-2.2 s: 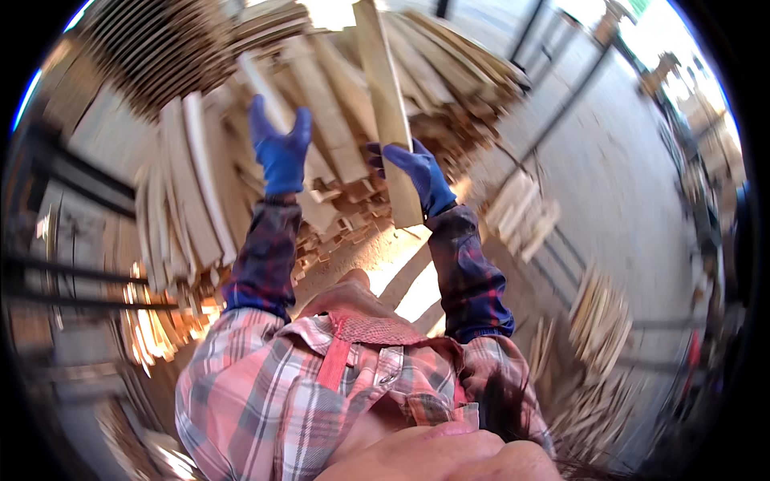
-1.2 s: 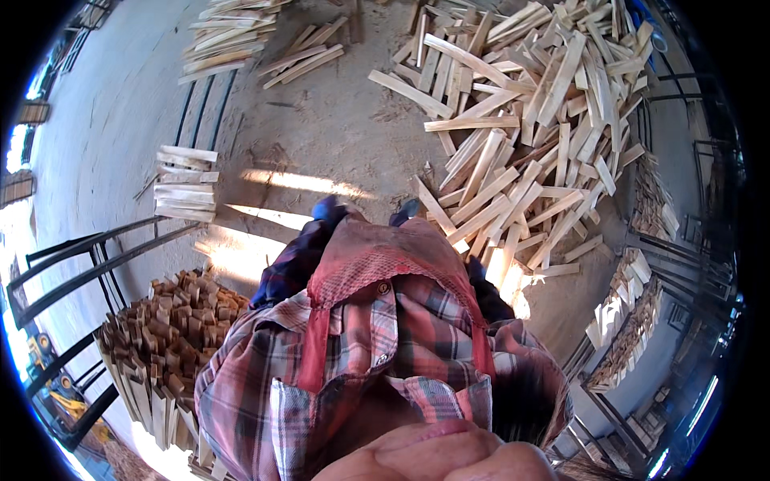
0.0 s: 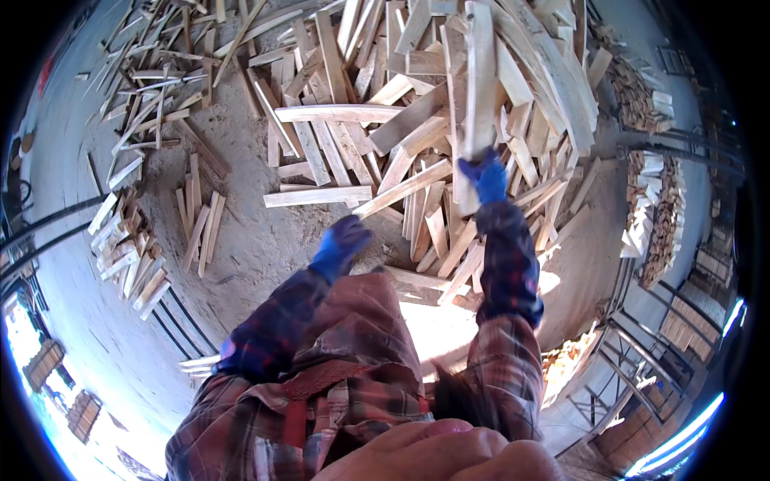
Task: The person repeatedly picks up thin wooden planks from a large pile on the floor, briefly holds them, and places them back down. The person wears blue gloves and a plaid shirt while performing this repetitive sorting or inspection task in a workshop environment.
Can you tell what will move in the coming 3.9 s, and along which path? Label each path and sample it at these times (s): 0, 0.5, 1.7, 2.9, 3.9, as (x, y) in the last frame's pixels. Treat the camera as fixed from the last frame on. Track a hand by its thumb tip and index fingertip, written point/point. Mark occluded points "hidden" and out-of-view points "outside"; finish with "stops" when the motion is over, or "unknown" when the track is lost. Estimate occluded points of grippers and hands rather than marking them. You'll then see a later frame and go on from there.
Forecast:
pair of pale wooden planks: (474, 96) (419, 145) (378, 226) (283, 427) (382, 437)
long pale wooden plank: (551, 70) (545, 52) (521, 84) (288, 359) (417, 425)
left hand: (365, 241)/(357, 219) (425, 246)/(416, 214) (351, 252)/(377, 256) (285, 402)/(297, 393) (378, 421)/(374, 415)
right hand: (451, 164)/(474, 155) (558, 113)/(590, 99) (558, 167)/(572, 143) (321, 377)/(324, 363) (395, 429)/(409, 426)

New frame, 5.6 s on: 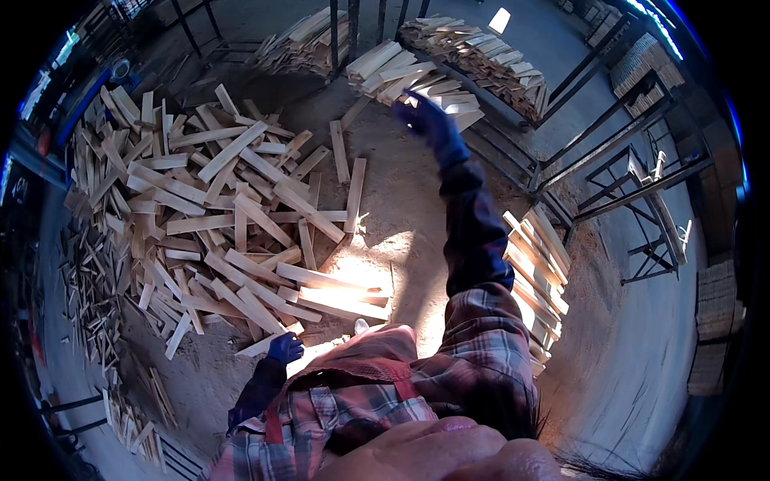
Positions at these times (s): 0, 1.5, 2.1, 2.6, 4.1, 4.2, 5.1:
bunch of flat wooden planks: hidden (256, 309) (254, 338) (279, 363) (273, 379) (271, 385) (274, 370)
tapered thin wooden plank: (268, 340) (268, 340) (268, 340) (268, 340) (277, 341) (275, 347) (303, 357)
left hand: (291, 332)/(298, 336) (273, 344)/(261, 341) (259, 342)/(264, 340) (277, 361)/(282, 360) (267, 371)/(278, 370) (265, 376)/(276, 376) (270, 363)/(283, 368)
right hand: (426, 103)/(409, 100) (259, 332)/(271, 322) (265, 338)/(267, 325) (287, 318)/(294, 313) (305, 336)/(308, 336) (307, 348)/(310, 345) (325, 368)/(327, 366)

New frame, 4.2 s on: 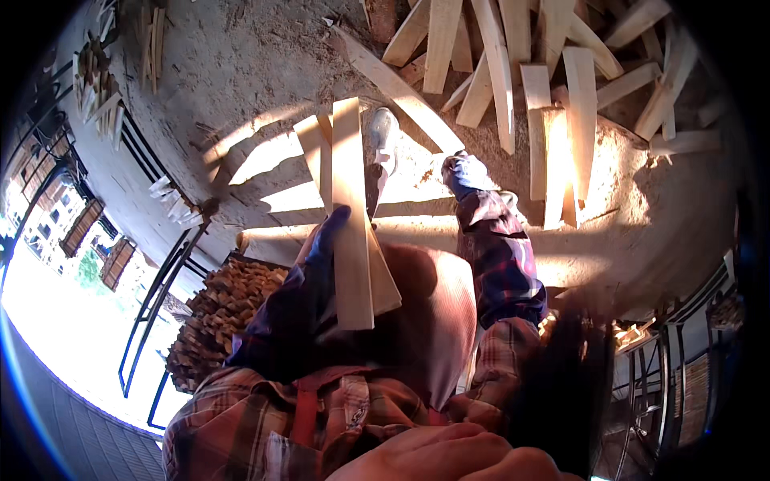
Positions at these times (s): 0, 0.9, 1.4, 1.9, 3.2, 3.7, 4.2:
bunch of flat wooden planks: (350, 216) (398, 264) (565, 366) (609, 390) hidden hidden hidden
tapered thin wooden plank: (399, 93) (433, 180) hidden hidden hidden hidden hidden
wide pale wooden plank: (555, 168) (555, 168) (555, 168) (555, 168) (555, 168) (525, 129) (483, 155)
thin pale wooden plank: hidden (544, 161) (544, 161) (544, 161) (544, 161) (547, 143) (531, 130)
left hand: (352, 192)/(370, 197) (406, 246)/(415, 261) (587, 371)/(568, 351) (619, 396)/(610, 383) (511, 222)/(499, 220) (525, 218)/(511, 197) (489, 190)/(488, 190)
right hand: (451, 160)/(455, 156) (455, 260)/(458, 251) (680, 415)/(685, 410) (591, 407)/(603, 376) (537, 207)/(555, 205) (518, 189)/(529, 180) (519, 188)/(526, 169)

